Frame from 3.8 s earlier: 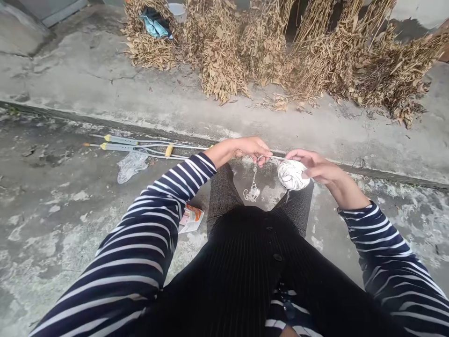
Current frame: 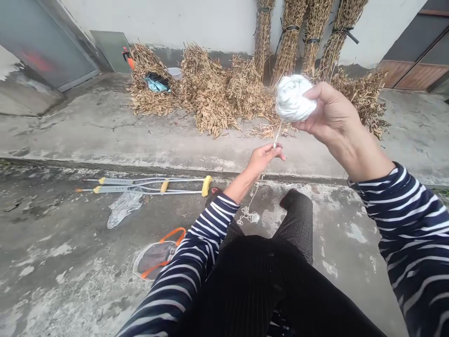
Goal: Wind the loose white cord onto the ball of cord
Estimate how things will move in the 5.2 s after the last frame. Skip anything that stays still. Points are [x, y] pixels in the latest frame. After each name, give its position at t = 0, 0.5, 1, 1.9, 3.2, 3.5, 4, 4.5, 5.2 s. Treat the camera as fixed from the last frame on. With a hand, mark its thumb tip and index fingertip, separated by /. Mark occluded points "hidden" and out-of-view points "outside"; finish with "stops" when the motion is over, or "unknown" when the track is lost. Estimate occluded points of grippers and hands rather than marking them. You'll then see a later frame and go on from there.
ball of white cord: [295, 98] [352, 53] [373, 24] [287, 177] [304, 145] [297, 140] [293, 135] [275, 121] [286, 125]
left hand: [281, 148]/[282, 151] [265, 191]/[265, 199] [260, 167]/[262, 165] [265, 156]/[267, 164] [271, 192]/[272, 194] [286, 182]/[284, 185] [260, 176]/[262, 176] [281, 143]/[277, 152] [266, 184]/[262, 188]
right hand: [300, 94]/[295, 81] [362, 54]/[354, 42] [358, 50]/[346, 14] [294, 181]/[281, 157] [298, 153]/[305, 134] [293, 150]/[294, 132] [293, 142]/[285, 131] [272, 134]/[264, 126] [289, 131]/[278, 126]

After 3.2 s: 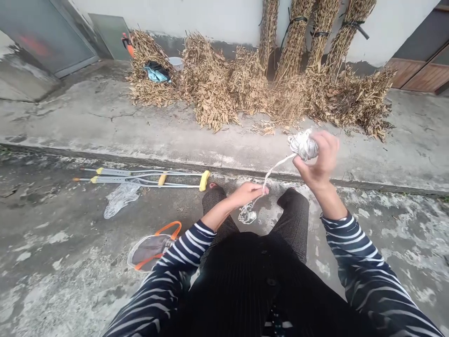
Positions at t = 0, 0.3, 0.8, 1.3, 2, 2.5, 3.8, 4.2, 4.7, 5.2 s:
ball of white cord: [304, 145] [298, 139] [294, 133] [275, 118] [287, 123] [291, 129] [282, 176] [284, 170] [282, 137] [287, 109]
left hand: [268, 191]/[269, 194] [283, 182]/[282, 185] [258, 174]/[260, 175] [280, 142]/[277, 151] [263, 183]/[259, 187] [258, 196]/[252, 205] [276, 173]/[278, 166] [269, 167]/[270, 174] [272, 147]/[272, 155] [266, 163]/[267, 168]
right hand: [298, 153]/[307, 134] [294, 150]/[295, 131] [293, 141]/[286, 129] [272, 132]/[264, 123] [290, 129]/[279, 123] [293, 135]/[283, 127] [288, 176]/[274, 166] [291, 169]/[278, 162] [287, 136]/[280, 124] [293, 114]/[295, 99]

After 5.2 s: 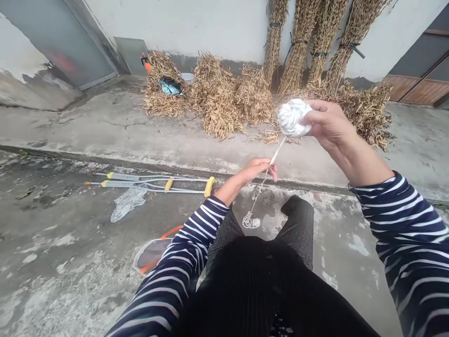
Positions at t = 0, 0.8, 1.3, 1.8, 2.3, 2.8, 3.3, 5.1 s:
ball of white cord: [294, 118] [270, 119] [292, 126] [283, 129] [292, 132] [295, 109] [270, 143] hidden
left hand: [273, 167]/[274, 171] [270, 138]/[269, 145] [260, 186]/[256, 191] [281, 141]/[279, 133] [277, 159]/[275, 160] [278, 160]/[276, 163] [264, 162]/[261, 166] outside/[298, 17]
right hand: [299, 122]/[300, 109] [270, 127]/[277, 102] [295, 130]/[286, 117] [285, 133]/[283, 123] [294, 135]/[291, 127] [289, 119]/[300, 95] [276, 152]/[266, 140] unknown

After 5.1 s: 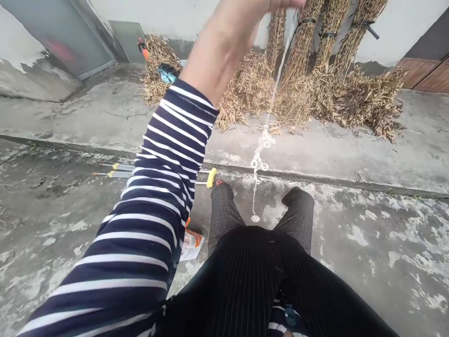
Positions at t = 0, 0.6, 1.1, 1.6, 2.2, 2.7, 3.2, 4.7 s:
ball of white cord: hidden hidden [350, 47] [297, 97] [300, 103] [290, 100] [295, 132] [303, 152]
left hand: outside [285, 78]/[288, 89] [267, 172]/[266, 173] [293, 137]/[291, 138] [280, 155]/[280, 155] [297, 139]/[293, 144] [281, 162]/[279, 163] [262, 188]/[263, 189]

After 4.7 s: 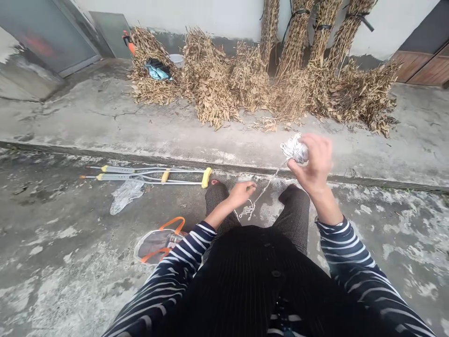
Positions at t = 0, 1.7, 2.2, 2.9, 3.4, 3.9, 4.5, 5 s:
ball of white cord: [297, 150] [286, 182] [286, 178] [290, 160] [288, 150] [285, 150] [282, 154] [281, 151]
left hand: [257, 187]/[258, 188] [241, 170]/[242, 169] [271, 183]/[270, 187] [269, 189]/[268, 191] [275, 190]/[272, 198] [271, 190]/[270, 194] [277, 184]/[279, 182] [270, 181]/[268, 182]
right hand: [292, 156]/[294, 140] [287, 185]/[281, 174] [289, 179]/[281, 171] [288, 167]/[287, 149] [288, 159]/[287, 145] [286, 159]/[282, 147] [284, 159]/[279, 151] [281, 160]/[277, 144]

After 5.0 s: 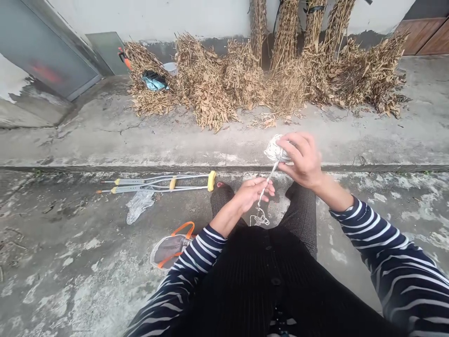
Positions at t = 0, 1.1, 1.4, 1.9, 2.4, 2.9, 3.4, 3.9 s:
ball of white cord: [278, 149] [275, 191] [272, 199] [276, 185] [277, 199] [285, 218] [282, 205] [289, 171]
left hand: [270, 181]/[270, 182] [252, 142]/[251, 151] [252, 170]/[244, 171] [269, 177]/[273, 174] [268, 186]/[265, 194] [271, 215]/[271, 222] [273, 201]/[272, 205] [265, 187]/[264, 193]
right hand: [279, 159]/[273, 143] [280, 195]/[273, 178] [278, 203]/[268, 193] [281, 185]/[275, 172] [284, 202]/[276, 182] [289, 223]/[279, 202] [287, 210]/[282, 191] [291, 172]/[283, 160]

